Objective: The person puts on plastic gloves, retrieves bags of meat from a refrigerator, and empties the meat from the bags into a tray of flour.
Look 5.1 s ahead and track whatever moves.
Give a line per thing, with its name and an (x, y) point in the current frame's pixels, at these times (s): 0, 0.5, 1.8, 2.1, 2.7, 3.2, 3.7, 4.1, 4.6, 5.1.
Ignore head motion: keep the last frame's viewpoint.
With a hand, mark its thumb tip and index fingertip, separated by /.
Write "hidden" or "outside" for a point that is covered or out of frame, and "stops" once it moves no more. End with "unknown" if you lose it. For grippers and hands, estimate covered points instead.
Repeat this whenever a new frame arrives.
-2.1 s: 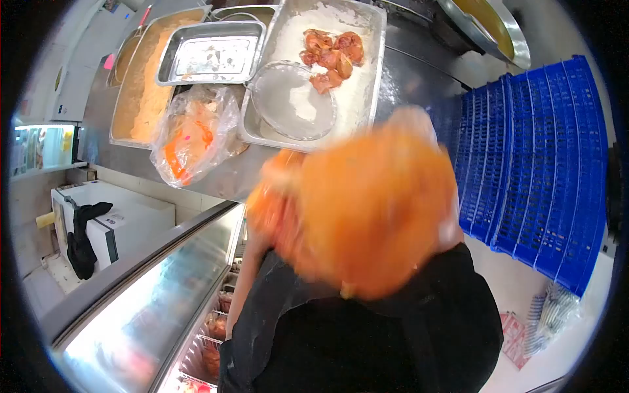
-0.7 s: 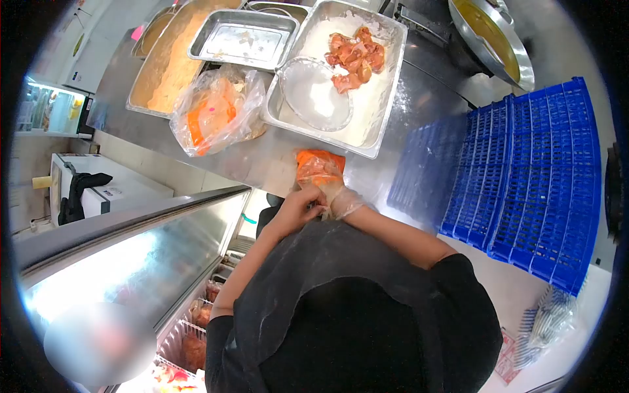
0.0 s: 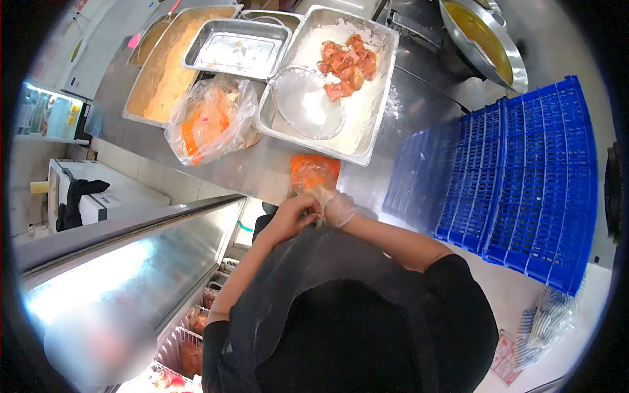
small orange and clear plastic meat bag: (313, 177) (311, 179) (313, 188) (308, 184) (316, 179) (318, 175) (311, 179) (320, 177) (341, 197) (367, 220)
left hand: (316, 218)/(316, 211) (311, 214)/(307, 211) (302, 204)/(299, 201) (302, 202)/(298, 200) (313, 211)/(311, 208) (311, 215)/(311, 211) (280, 184)/(282, 178) (320, 192)/(328, 183) (329, 198)/(320, 201) (316, 224)/(304, 223)
right hand: (313, 208)/(313, 190) (306, 211)/(307, 198) (372, 53)/(373, 36) (328, 193)/(333, 186) (303, 198)/(301, 182) (301, 203)/(301, 186) (305, 192)/(305, 176) (314, 203)/(315, 193) (348, 201)/(356, 198) (416, 239)/(426, 226)

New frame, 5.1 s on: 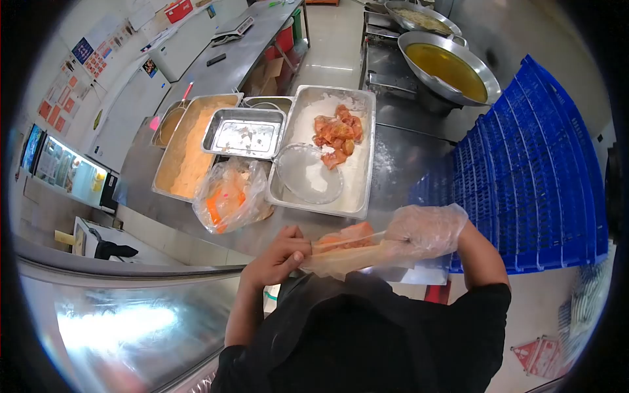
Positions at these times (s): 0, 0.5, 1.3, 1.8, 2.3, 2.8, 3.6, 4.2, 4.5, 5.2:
small orange and clear plastic meat bag: (346, 249) (326, 177) (320, 102) (335, 96) (344, 74) (342, 81) (347, 83) (361, 87) (341, 77) (269, 121)
left hand: (306, 255)/(302, 260) (291, 212)/(314, 189) (288, 95)/(290, 93) (316, 49)/(318, 53) (340, 37)/(341, 41) (353, 50)/(353, 55) (354, 43)/(356, 54) (367, 60)/(367, 66) (334, 44)/(336, 54) (277, 141)/(279, 127)
right hand: (386, 255)/(400, 246) (321, 151)/(340, 148) (355, 70)/(350, 74) (351, 102)/(348, 101) (343, 100)/(361, 78) (330, 98)/(337, 85) (362, 102)/(349, 103) (350, 96)/(343, 99) (365, 79)/(364, 83) (288, 120)/(281, 113)

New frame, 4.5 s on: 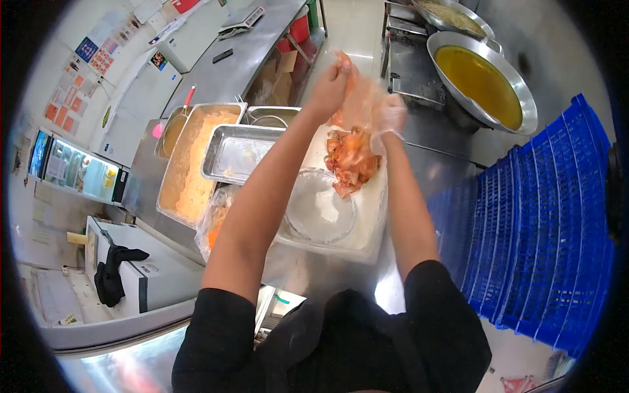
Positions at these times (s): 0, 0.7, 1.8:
small orange and clear plastic meat bag: (358, 101) (266, 169) (203, 263)
left hand: (349, 62)/(351, 74) (276, 196)/(277, 180) (249, 327)/(261, 320)
right hand: (388, 99)/(386, 105) (288, 167)/(281, 155) (185, 259)/(187, 246)

